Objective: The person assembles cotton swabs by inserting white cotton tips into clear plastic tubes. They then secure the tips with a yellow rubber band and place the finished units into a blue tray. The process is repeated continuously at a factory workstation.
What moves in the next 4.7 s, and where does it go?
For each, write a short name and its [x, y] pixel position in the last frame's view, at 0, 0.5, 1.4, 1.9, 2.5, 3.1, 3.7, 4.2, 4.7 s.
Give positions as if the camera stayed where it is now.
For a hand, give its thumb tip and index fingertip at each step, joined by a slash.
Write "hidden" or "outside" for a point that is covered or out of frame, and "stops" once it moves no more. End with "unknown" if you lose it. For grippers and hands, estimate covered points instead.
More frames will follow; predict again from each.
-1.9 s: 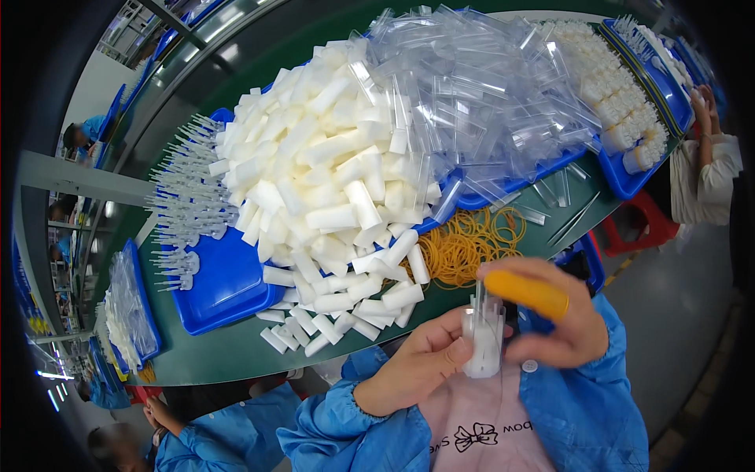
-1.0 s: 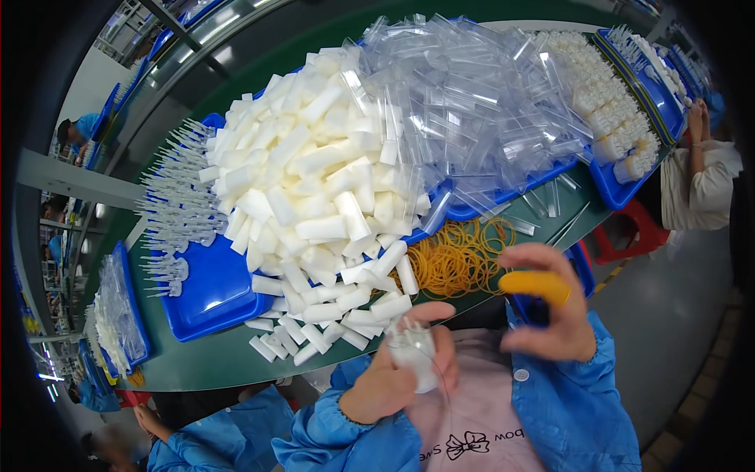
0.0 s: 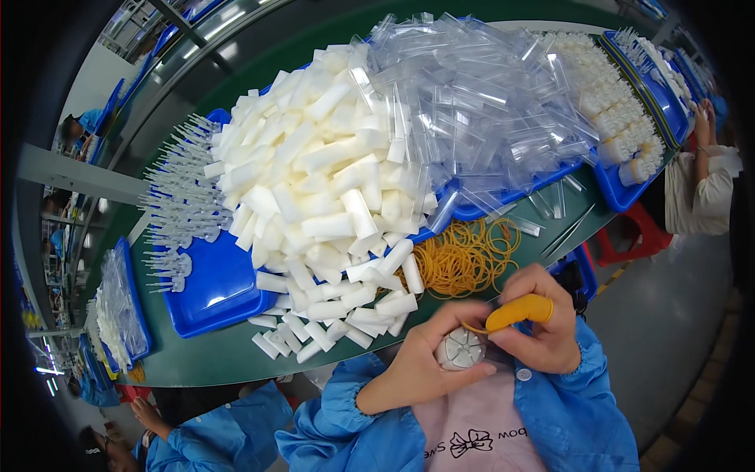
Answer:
white foam and clear plastic bundle: [460, 350] [461, 342] [448, 349] [410, 335] [432, 327] [367, 426] [401, 355] [417, 346] [422, 332]
yellow rubber band: [474, 328] [462, 342] [447, 333] [438, 328] [432, 358] [424, 399] [404, 377] [431, 361] [424, 341]
left hand: [494, 370]/[487, 306] [483, 365]/[485, 332] [406, 320]/[466, 296] [427, 332]/[366, 265] [423, 331]/[399, 256] [439, 411]/[397, 386] [448, 383]/[414, 285] [417, 363]/[437, 314] [362, 336]/[440, 295]
right hand: [495, 333]/[500, 318] [465, 389]/[454, 384] [487, 315]/[441, 321] [449, 359]/[398, 286] [423, 367]/[391, 306] [533, 388]/[455, 376] [546, 301]/[554, 251] [580, 259]/[571, 234] [584, 269]/[584, 253]

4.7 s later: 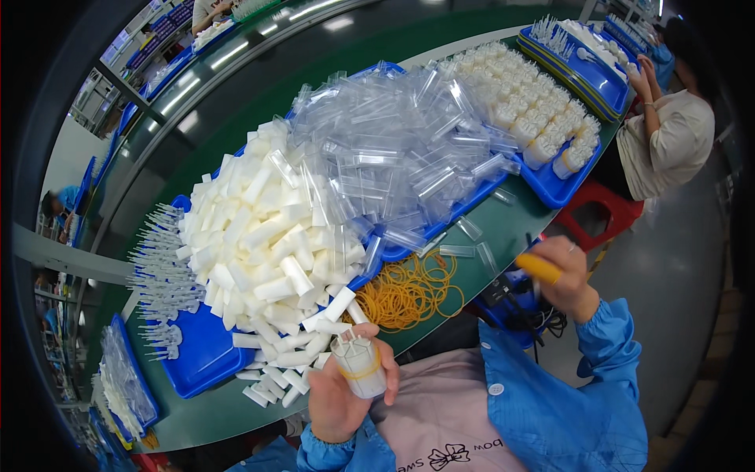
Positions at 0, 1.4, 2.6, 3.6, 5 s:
white foam and clear plastic bundle: [360, 365] [405, 362] [393, 358] [398, 362] [379, 375]
yellow rubber band: [363, 372] [404, 368] [393, 367] [398, 363] [381, 382]
metal tweezers: hidden [449, 293] [450, 291] [453, 278] [508, 248]
left hand: [305, 372]/[375, 331] [411, 376]/[412, 325] [401, 372]/[399, 327] [373, 356]/[406, 326] [346, 373]/[399, 336]
right hand: [531, 274]/[524, 260] [436, 313]/[421, 315] [430, 311]/[422, 308] [440, 298]/[429, 294] [519, 253]/[518, 246]

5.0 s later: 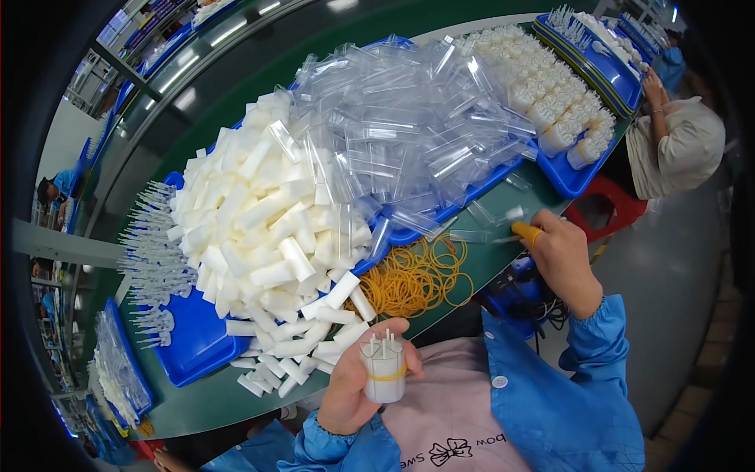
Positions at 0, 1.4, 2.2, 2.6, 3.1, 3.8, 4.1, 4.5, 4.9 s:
white foam and clear plastic bundle: [385, 369] [413, 361] [415, 359] [413, 361] [414, 362] [582, 213] [479, 339] [456, 350] [548, 224]
yellow rubber band: [386, 376] [410, 360] [411, 355] [411, 361] [412, 361] [581, 214] [477, 340] [446, 361] [548, 224]
left hand: [350, 367]/[405, 327] [408, 369]/[411, 316] [387, 364]/[420, 317] [397, 369]/[418, 319] [382, 361]/[415, 319] [384, 395]/[374, 358] [449, 387]/[458, 360] [441, 385]/[460, 358] [430, 391]/[402, 359]
right hand: [529, 244]/[529, 236] [423, 394]/[402, 333] [421, 394]/[402, 326] [418, 398]/[398, 332] [420, 396]/[395, 335] [589, 232]/[607, 174] [505, 355]/[471, 291] [467, 372]/[435, 317] [551, 242]/[574, 188]

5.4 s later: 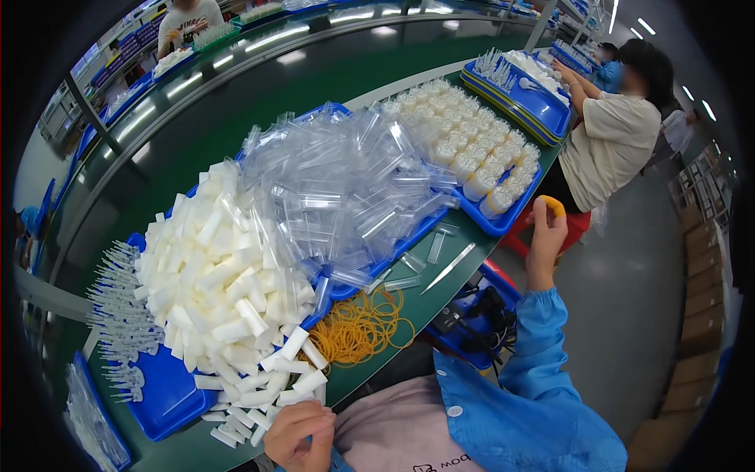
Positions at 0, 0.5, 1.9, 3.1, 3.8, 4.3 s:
left hand: [329, 424]/[331, 418] [307, 440]/[305, 436] [404, 113]/[375, 116] [359, 123]/[365, 117] [403, 147]/[407, 143] [413, 153]/[403, 147]
right hand: [540, 199]/[540, 197] [515, 199]/[518, 210] [401, 134]/[406, 110] [412, 190]/[415, 154] [409, 183]/[423, 161] [402, 193]/[405, 164]

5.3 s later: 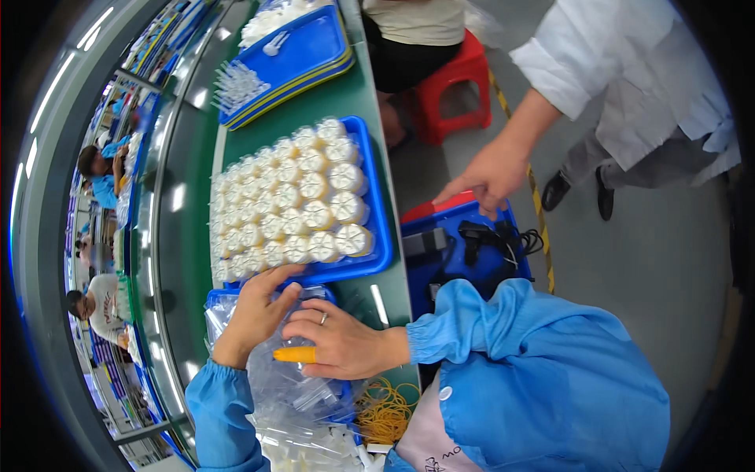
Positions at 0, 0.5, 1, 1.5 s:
left hand: [296, 289]/[301, 270] [281, 295]/[279, 272] [289, 330]/[294, 315] [309, 338]/[308, 305]
right hand: [307, 372]/[288, 355] [304, 371]/[295, 356] [314, 366]/[314, 359] [320, 332]/[315, 328]

